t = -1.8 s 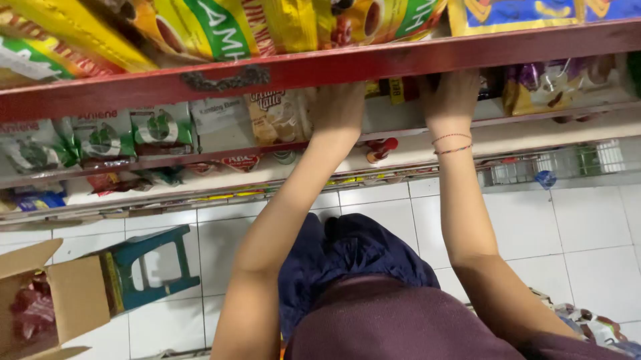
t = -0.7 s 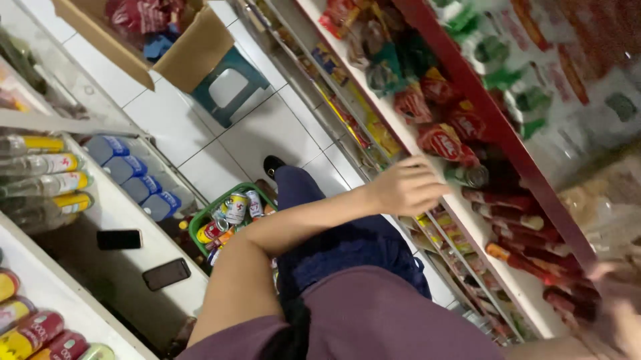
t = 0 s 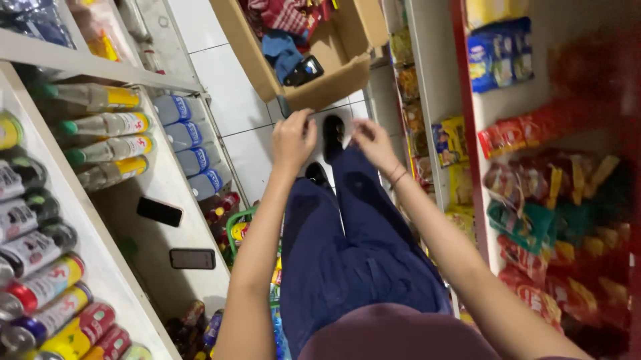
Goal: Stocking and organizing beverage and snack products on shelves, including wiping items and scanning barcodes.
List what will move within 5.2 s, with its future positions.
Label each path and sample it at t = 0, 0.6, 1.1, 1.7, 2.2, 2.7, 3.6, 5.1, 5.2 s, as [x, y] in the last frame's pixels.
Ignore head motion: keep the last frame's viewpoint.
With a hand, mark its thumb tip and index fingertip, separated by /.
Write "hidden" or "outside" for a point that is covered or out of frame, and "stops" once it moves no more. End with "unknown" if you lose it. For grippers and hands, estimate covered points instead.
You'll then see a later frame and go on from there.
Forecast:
red Drink sachet with yellow strip: hidden hidden hidden [403, 104] [417, 96] [509, 195] outside outside outside
red Drink sachet with yellow strip: hidden hidden hidden [341, 45] [353, 38] [491, 188] [495, 324] outside outside
left hand: [312, 120]/[312, 114] [340, 97]/[336, 75] [333, 88]/[341, 72] [344, 71]/[343, 53] [334, 23]/[337, 18] [518, 159]/[507, 147] [509, 318]/[511, 321] outside outside
right hand: [354, 134]/[350, 123] [347, 80]/[343, 72] [336, 80]/[331, 41] [404, 98]/[401, 86] [425, 88]/[424, 77] [523, 207]/[516, 180] outside outside outside

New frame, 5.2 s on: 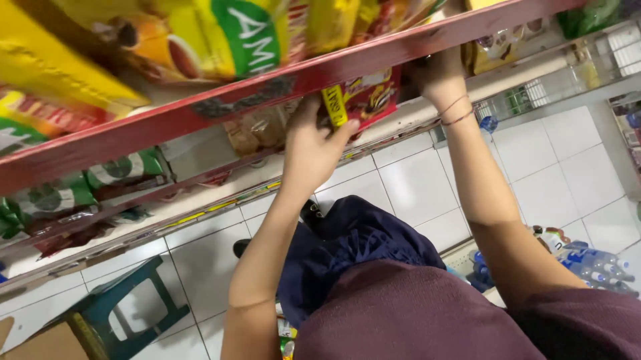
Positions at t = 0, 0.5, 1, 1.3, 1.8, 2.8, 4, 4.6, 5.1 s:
red Drink sachet with yellow strip: [363, 99] [389, 80] [393, 84] [394, 85] [396, 86] [396, 83] [374, 68] hidden hidden
left hand: [353, 123]/[336, 91] [377, 92]/[362, 69] [373, 92]/[362, 78] [374, 91]/[367, 82] [377, 94]/[365, 75] [377, 97]/[366, 63] [371, 129]/[370, 97] outside outside
right hand: [398, 58]/[407, 39] [419, 50]/[420, 40] [410, 58]/[415, 48] [411, 56]/[419, 48] [410, 56]/[418, 48] [409, 56]/[414, 45] [380, 90]/[380, 76] [111, 354]/outside outside

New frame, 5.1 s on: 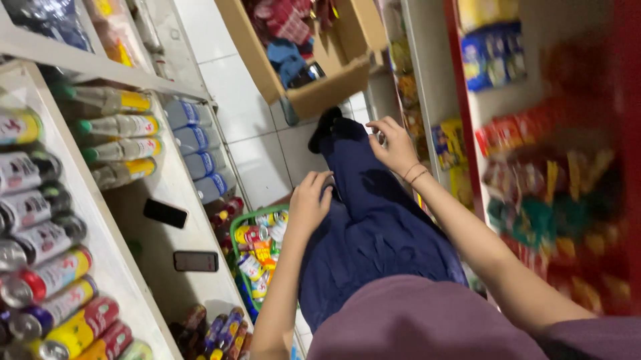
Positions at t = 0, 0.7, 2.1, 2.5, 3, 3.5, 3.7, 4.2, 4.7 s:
red Drink sachet with yellow strip: [324, 12] [344, 1] outside [457, 46] [511, 80] [572, 80] [640, 126] [521, 127] [409, 104]
blue cloth: [285, 59] [300, 47] [389, 30] [415, 106] [316, 128] [363, 155] [314, 114] [361, 181] [391, 174]
left hand: [329, 188]/[328, 173] [305, 53]/[294, 49] [354, 88]/[342, 68] [423, 150]/[456, 91] [335, 157]/[355, 109] [367, 183]/[393, 171] [325, 150]/[340, 110] [360, 195]/[399, 178] [382, 215]/[435, 157]
right hand: [370, 138]/[367, 127] [339, 36]/[349, 38] [466, 63]/[423, 35] [443, 123]/[406, 92] [493, 144]/[438, 74] [533, 163]/[483, 69] [580, 194]/[533, 101] [480, 141]/[448, 73] [411, 155]/[400, 122]

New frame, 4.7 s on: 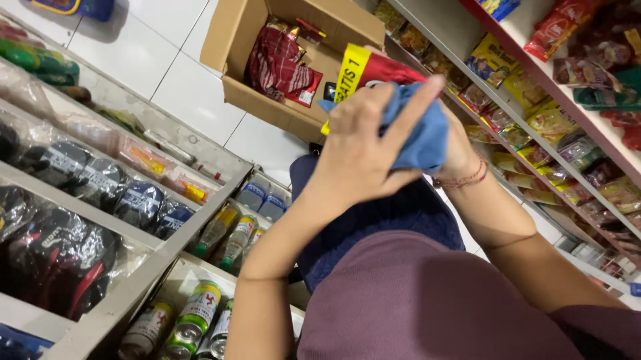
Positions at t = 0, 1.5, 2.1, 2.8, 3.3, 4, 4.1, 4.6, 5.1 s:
red Drink sachet with yellow strip: [379, 82] [450, 28] [453, 53] [396, 79] [343, 49] [354, 52] [352, 56] [345, 41] [381, 85]
blue cloth: [416, 128] [336, 96] [332, 73] stops
maroon plaid cloth: [276, 64] [276, 64] [294, 76] [343, 32] [295, 87] [258, 95] [254, 104] [233, 83] [236, 59]
left hand: [428, 165]/[432, 97] [348, 111]/[332, 87] [299, 84]/[282, 49] [369, 66]/[348, 29] [355, 112]/[346, 83] [351, 119]/[350, 93] [324, 134]/[310, 110] [362, 127]/[343, 99] [350, 80]/[323, 52]
right hand: [421, 101]/[395, 83] [480, 1]/outside [467, 32]/[446, 37] [400, 59]/[374, 58] [372, 45]/[332, 58] [375, 34]/[329, 45] [386, 10]/[328, 20] [365, 55]/[344, 18] [389, 53]/[352, 60]

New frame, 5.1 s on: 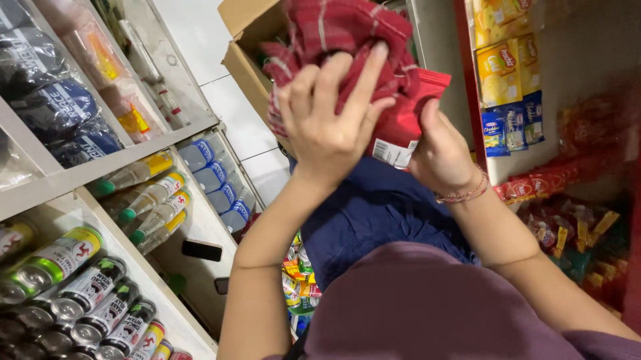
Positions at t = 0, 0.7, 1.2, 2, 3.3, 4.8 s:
red Drink sachet with yellow strip: [409, 118] [448, 113] [456, 93] [435, 87] [446, 87] [449, 145]
maroon plaid cloth: [340, 55] [309, 39] [347, 16] stops
black barcode scanner: [332, 115] [332, 115] [324, 111] [360, 129] [294, 71] [365, 53]
left hand: [388, 100]/[378, 52] [321, 67]/[320, 51] [328, 125]/[320, 125] [353, 156]/[348, 137] [289, 77]/[282, 68] [395, 97]/[406, 75]
right hand: [438, 94]/[392, 73] [471, 104]/[447, 88] [466, 107]/[455, 73] [461, 88]/[440, 72] [445, 100]/[444, 81] [440, 152]/[443, 140]

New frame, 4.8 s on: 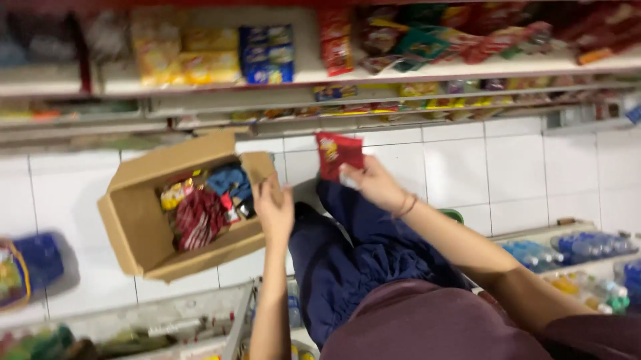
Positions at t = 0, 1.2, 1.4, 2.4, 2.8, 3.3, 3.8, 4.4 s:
red Drink sachet with yellow strip: [340, 157] outside outside outside outside outside outside outside
left hand: [288, 188]/[275, 174] outside outside outside outside outside outside outside
right hand: [342, 169]/[334, 160] [622, 189]/[617, 176] [623, 180]/[619, 169] outside outside outside outside outside

